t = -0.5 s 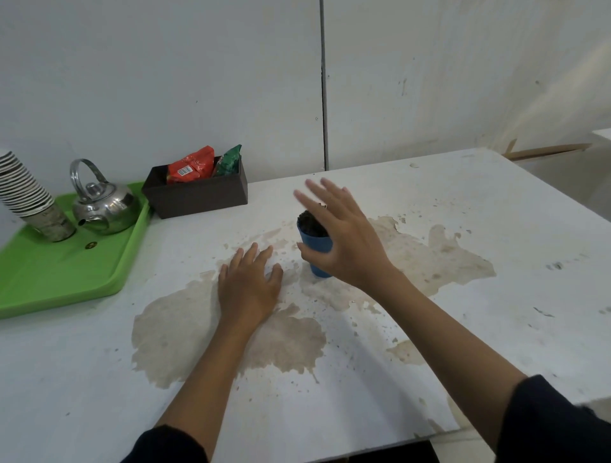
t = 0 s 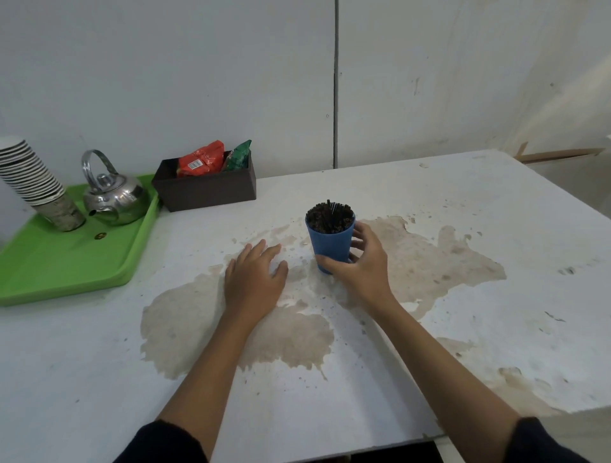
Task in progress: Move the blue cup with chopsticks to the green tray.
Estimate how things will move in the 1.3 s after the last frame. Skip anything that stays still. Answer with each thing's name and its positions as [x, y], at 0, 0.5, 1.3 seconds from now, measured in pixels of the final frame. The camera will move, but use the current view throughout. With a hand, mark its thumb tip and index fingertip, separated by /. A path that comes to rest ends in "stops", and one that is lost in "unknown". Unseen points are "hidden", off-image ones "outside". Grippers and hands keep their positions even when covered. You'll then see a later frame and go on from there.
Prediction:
blue cup with chopsticks: [330, 239] [236, 228] [157, 202]
left hand: [283, 260]/[276, 244] [178, 288]/[179, 267] [164, 292]/[165, 274]
right hand: [318, 257]/[346, 222] [228, 247]/[248, 211] [151, 218]/[171, 192]

